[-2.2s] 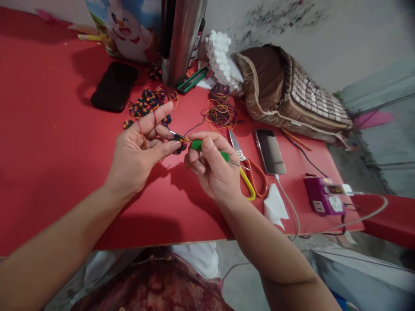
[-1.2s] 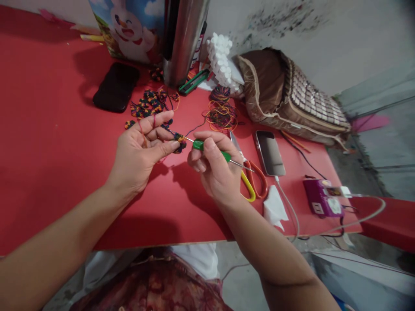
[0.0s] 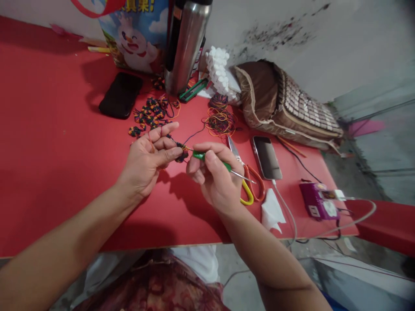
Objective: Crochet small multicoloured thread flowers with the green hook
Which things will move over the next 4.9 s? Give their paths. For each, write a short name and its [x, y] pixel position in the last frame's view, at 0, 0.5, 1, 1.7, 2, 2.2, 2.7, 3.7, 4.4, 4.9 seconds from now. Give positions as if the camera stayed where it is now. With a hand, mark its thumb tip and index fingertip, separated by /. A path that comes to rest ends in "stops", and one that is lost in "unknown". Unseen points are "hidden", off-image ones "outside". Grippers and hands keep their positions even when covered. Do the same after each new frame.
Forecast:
green crochet hook: [213, 162] [204, 157] [206, 158] [207, 158] [212, 159] [209, 159] [204, 158] [189, 169] [199, 161] [201, 160]
small multicoloured crochet flower: [182, 154] [181, 152] [177, 150] [178, 155] [180, 157] [179, 155] [175, 153] [174, 152] [172, 149] [173, 147]
left hand: [191, 148]/[177, 125] [187, 145]/[172, 123] [184, 143]/[172, 115] [187, 153]/[178, 127] [187, 155]/[179, 127] [184, 153]/[178, 124] [181, 149]/[171, 122] [183, 147]/[170, 117] [178, 144]/[169, 115] [178, 142]/[171, 114]
right hand: [206, 150]/[197, 149] [203, 147]/[192, 145] [198, 160]/[193, 147] [191, 164]/[186, 146] [191, 157]/[188, 149] [195, 154]/[187, 148] [198, 151]/[186, 147] [176, 163]/[168, 147] [190, 154]/[180, 143] [192, 153]/[183, 143]

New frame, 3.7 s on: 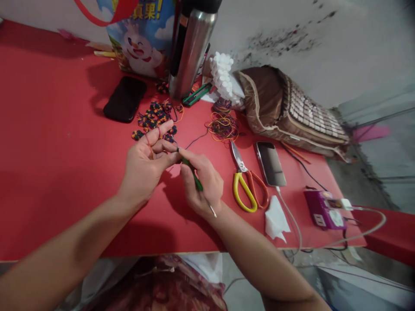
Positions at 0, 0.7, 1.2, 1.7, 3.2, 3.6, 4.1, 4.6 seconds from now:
green crochet hook: [193, 175] [203, 169] [206, 167] [206, 167] [206, 171] [206, 172] [205, 174] [203, 174]
small multicoloured crochet flower: [178, 157] [176, 154] [177, 152] [175, 151] [172, 150] stops
left hand: [187, 153]/[174, 122] [183, 150]/[173, 120] [182, 148]/[175, 120] [184, 150]/[174, 121] [176, 144]/[171, 118] stops
right hand: [180, 169]/[172, 153] [195, 161]/[185, 149] [197, 160]/[188, 149] [196, 161]/[187, 149] [192, 163]/[183, 153] [192, 165]/[182, 154] [190, 165]/[180, 155] [188, 166]/[179, 157]

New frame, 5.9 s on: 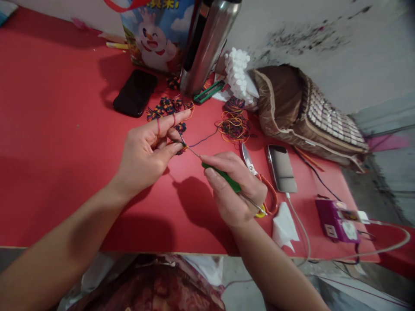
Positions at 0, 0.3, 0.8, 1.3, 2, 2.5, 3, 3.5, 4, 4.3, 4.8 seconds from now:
green crochet hook: [221, 177] [222, 177] [225, 175] [225, 176] [225, 177] [227, 177] [227, 177] [229, 175] [229, 175] [227, 176] [231, 177]
left hand: [183, 145]/[192, 115] [188, 145]/[193, 115] [193, 147]/[192, 113] [191, 145]/[190, 116] [187, 144]/[188, 121] [191, 141]/[190, 119] [187, 135]/[188, 124] [189, 142]/[185, 126] [185, 142]/[185, 121] [185, 139]/[181, 132] [193, 146]/[192, 120]
right hand: [206, 170]/[199, 158] [207, 171]/[202, 156] [210, 168]/[205, 153] [209, 169]/[206, 155] [208, 169]/[202, 158] [210, 170]/[204, 156] [210, 171]/[206, 156] [210, 168]/[206, 152] [212, 169]/[209, 154] [210, 169]/[206, 156] [213, 169]/[209, 154]

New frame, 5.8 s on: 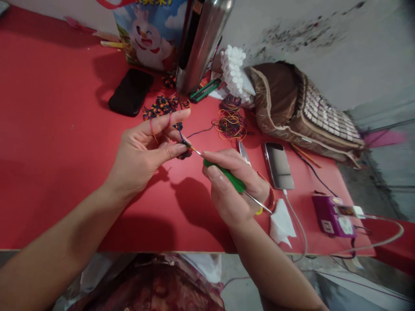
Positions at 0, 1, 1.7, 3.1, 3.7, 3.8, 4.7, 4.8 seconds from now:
green crochet hook: [224, 175] [216, 165] [226, 162] [226, 162] [222, 158] [221, 157] stops
small multicoloured crochet flower: [185, 151] [191, 153] [196, 163] [198, 161] [196, 156] [195, 155] [191, 152] [190, 153]
left hand: [192, 146]/[189, 112] [193, 148]/[178, 116] [191, 148]/[190, 126] [200, 154]/[192, 114] [198, 147]/[185, 115] [198, 146]/[186, 114] [186, 133]/[175, 117] [190, 136]/[182, 120]
right hand: [208, 168]/[203, 152] [210, 157]/[196, 143] [216, 151]/[205, 154] [222, 154]/[217, 159] [218, 147]/[212, 154] [216, 146]/[209, 149] [214, 147]/[199, 140] [214, 149]/[199, 140]

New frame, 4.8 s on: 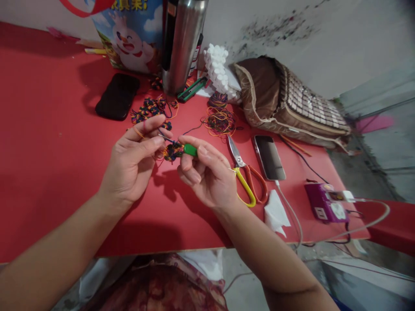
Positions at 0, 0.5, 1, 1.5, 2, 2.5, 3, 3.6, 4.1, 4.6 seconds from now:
green crochet hook: [201, 155] [208, 155] [211, 163] [202, 162] [205, 159] [207, 158] [207, 158] [206, 158] [206, 158] [202, 162]
small multicoloured crochet flower: [174, 151] [178, 154] [176, 158] [171, 155] [172, 149] [172, 146] [169, 147] [169, 146] [168, 146] [166, 143]
left hand: [171, 135]/[163, 120] [175, 132]/[170, 137] [183, 145]/[180, 135] [183, 153]/[177, 134] [177, 146]/[170, 136] [173, 143]/[170, 134] [177, 134]/[168, 135] [177, 134]/[165, 137] [173, 134]/[165, 135] [164, 132]/[161, 132]
right hand: [195, 146]/[182, 139] [198, 141]/[188, 143] [183, 153]/[185, 151] [187, 156]/[183, 146] [194, 155]/[188, 144] [194, 154]/[191, 142] [193, 154]/[188, 143] [191, 153]/[187, 143] [191, 155]/[188, 144] [184, 158]/[178, 147]

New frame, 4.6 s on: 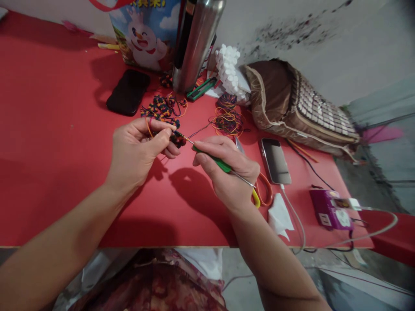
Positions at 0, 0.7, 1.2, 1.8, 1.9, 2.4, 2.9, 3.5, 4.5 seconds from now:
green crochet hook: [213, 160] [218, 155] [218, 158] [222, 159] [220, 159] stops
small multicoloured crochet flower: [178, 139] [184, 139] [190, 149] [191, 148] [192, 147] [189, 147] [188, 147] [187, 150] [187, 150]
left hand: [176, 129]/[174, 129] [185, 140]/[182, 127] [195, 152]/[183, 142] [204, 139]/[175, 143] [205, 154]/[170, 144] [196, 154]/[164, 144] [195, 155]/[165, 141] [196, 151]/[164, 144] [189, 144]/[163, 141]
right hand: [195, 155]/[191, 143] [205, 150]/[202, 136] [203, 149]/[196, 137] [209, 151]/[199, 139] [206, 152]/[197, 140] [205, 150]/[196, 140] [209, 150]/[197, 146] [208, 152]/[198, 148] [207, 152]/[194, 144]

